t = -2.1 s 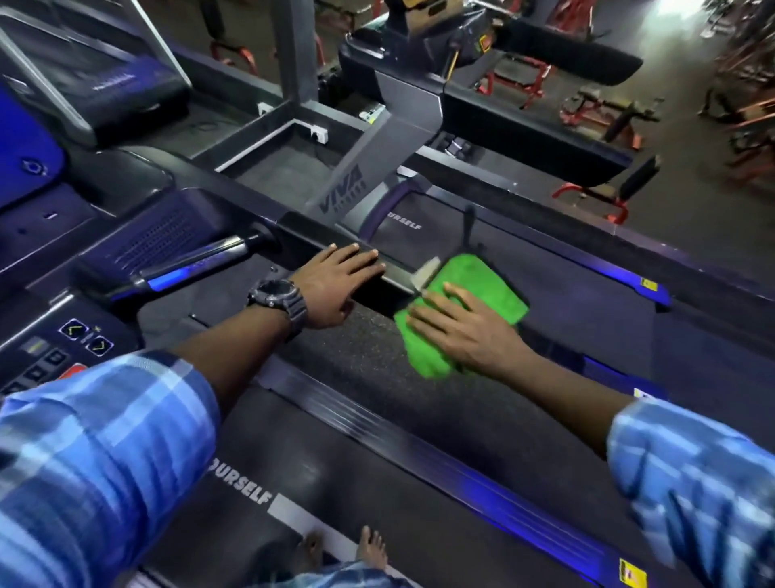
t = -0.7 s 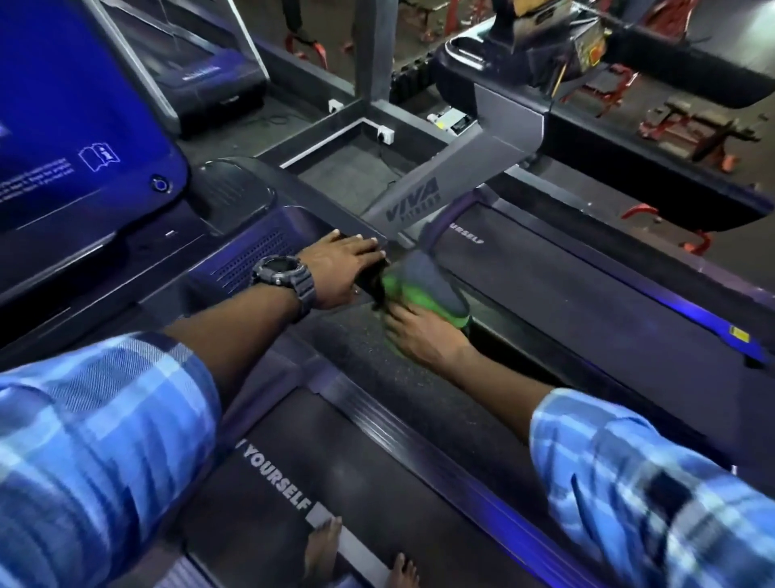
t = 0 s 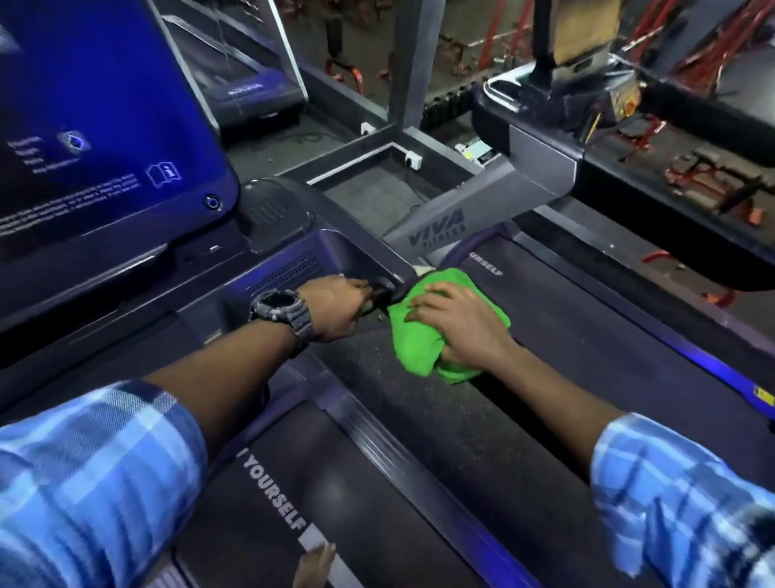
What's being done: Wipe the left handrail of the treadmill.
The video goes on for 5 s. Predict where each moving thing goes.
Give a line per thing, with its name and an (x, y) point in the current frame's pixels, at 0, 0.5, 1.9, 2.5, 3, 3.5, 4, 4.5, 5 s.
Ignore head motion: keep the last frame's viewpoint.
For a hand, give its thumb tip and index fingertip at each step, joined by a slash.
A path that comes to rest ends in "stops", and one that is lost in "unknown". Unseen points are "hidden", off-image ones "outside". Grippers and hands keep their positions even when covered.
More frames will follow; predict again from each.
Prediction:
green cleaning rag: (446, 325) (385, 265) (303, 212) (303, 259) (382, 290) (324, 341) (329, 327) (329, 321) (115, 416)
left hand: (363, 305)/(371, 295) (321, 329)/(325, 314) (349, 315)/(330, 309) (353, 322)/(329, 304) (328, 334)/(315, 321) (297, 335)/(276, 330) (276, 361)/(265, 349) (251, 359)/(234, 354) (46, 474)/(23, 500)
right hand: (444, 348)/(412, 324) (372, 293)/(344, 263) (262, 220)/(275, 190) (330, 286)/(294, 308) (362, 287)/(339, 277) (291, 347)/(288, 339) (306, 351)/(293, 302) (324, 341)/(322, 301) (16, 443)/(37, 407)

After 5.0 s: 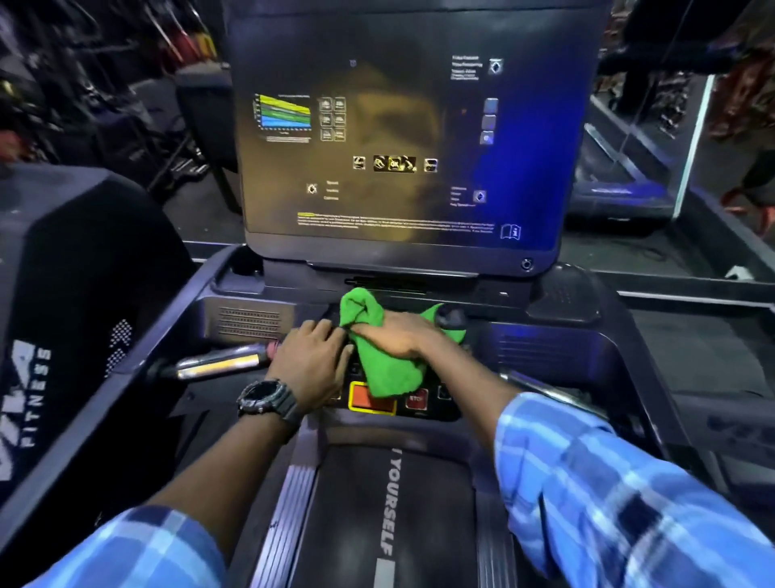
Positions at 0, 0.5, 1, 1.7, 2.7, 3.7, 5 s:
green cleaning rag: (385, 348) (342, 343) (280, 359) (225, 378) (237, 303) (231, 297) (254, 258)
left hand: (349, 348)/(334, 352) (296, 331)/(293, 336) (208, 366)/(202, 364) (157, 351)/(166, 344) (188, 307)/(195, 306) (177, 271)/(182, 277) (201, 277)/(208, 279)
right hand: (352, 324)/(364, 316) (307, 320)/(323, 315) (222, 373)/(252, 334) (178, 390)/(197, 352) (223, 323)/(205, 287) (221, 301)/(228, 285) (250, 264)/(250, 255)

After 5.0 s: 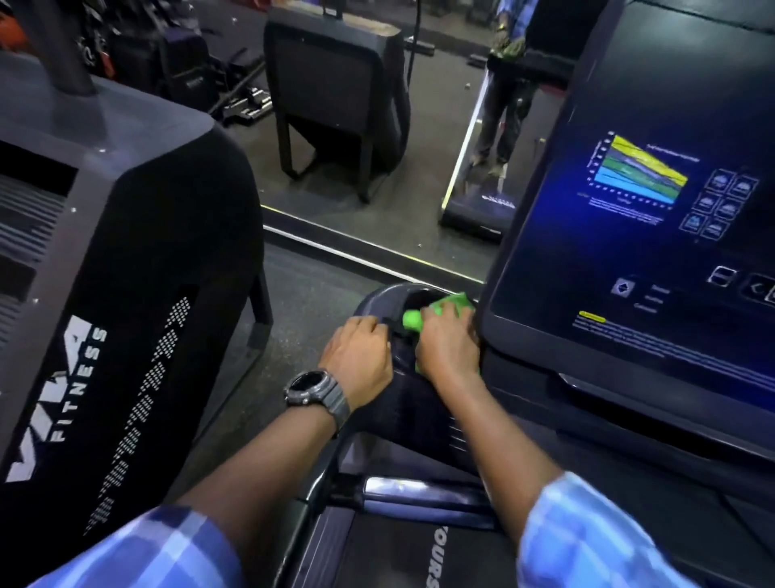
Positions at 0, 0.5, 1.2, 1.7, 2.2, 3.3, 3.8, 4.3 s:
green cleaning rag: (436, 318) (418, 338) (360, 382) (309, 512) outside outside outside outside
left hand: (384, 342)/(380, 338) (382, 342)/(388, 333) (340, 465)/(338, 449) outside outside outside outside outside
right hand: (432, 327)/(427, 310) (432, 336)/(425, 312) (332, 367)/(334, 344) outside/(245, 490) outside outside outside outside/(301, 537)

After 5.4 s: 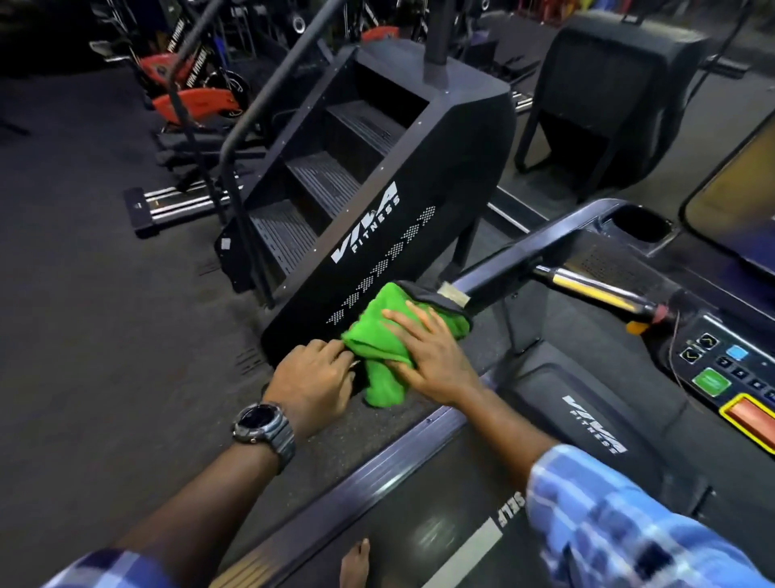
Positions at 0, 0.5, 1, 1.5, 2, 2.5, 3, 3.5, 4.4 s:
green cleaning rag: (394, 336) (399, 336) (394, 364) (354, 348) (342, 368) (335, 356) (331, 359) (315, 404) (294, 370)
left hand: (349, 379)/(341, 371) (332, 392)/(336, 374) (320, 390)/(340, 371) (304, 387)/(307, 392) (275, 411)/(279, 406) (253, 446)/(268, 416) (239, 424)/(268, 380) (238, 405)/(286, 386) (312, 344)/(341, 346)
right hand: (388, 363)/(384, 325) (384, 356)/(394, 312) (379, 350)/(378, 355) (341, 376)/(353, 336) (333, 394)/(337, 355) (317, 362)/(339, 334) (301, 361)/(352, 346) (323, 382)/(292, 380) (270, 383)/(312, 371)

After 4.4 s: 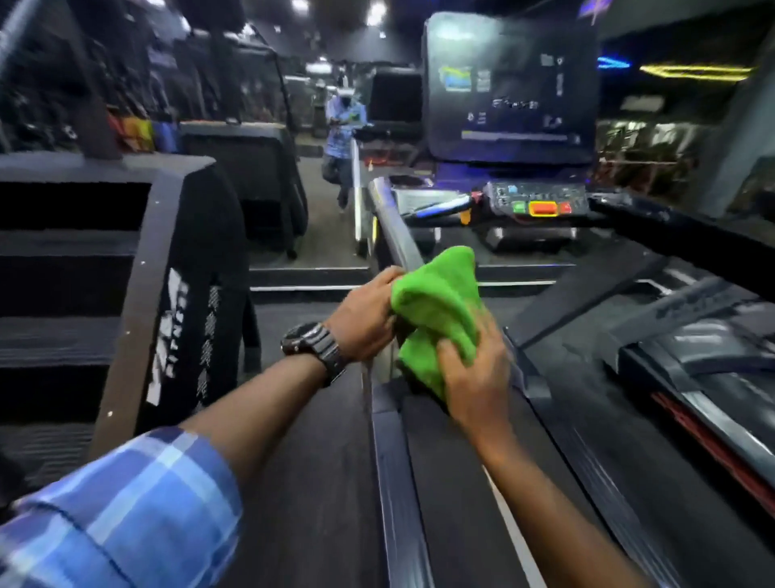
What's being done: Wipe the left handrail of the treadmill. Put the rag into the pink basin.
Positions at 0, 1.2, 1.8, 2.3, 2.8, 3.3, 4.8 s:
green cleaning rag: (440, 313) (406, 311) (397, 254) (383, 257) (398, 299) (415, 346) hidden
left hand: (400, 312)/(416, 297) (342, 282)/(386, 254) (354, 242)/(380, 217) (354, 246)/(370, 230) (363, 276)/(392, 255) (375, 332)/(418, 306) unknown
right hand: (438, 344)/(448, 303) (376, 338)/(380, 318) (363, 262)/(370, 254) (361, 268)/(369, 268) (370, 337)/(376, 336) (416, 409)/(423, 325) unknown

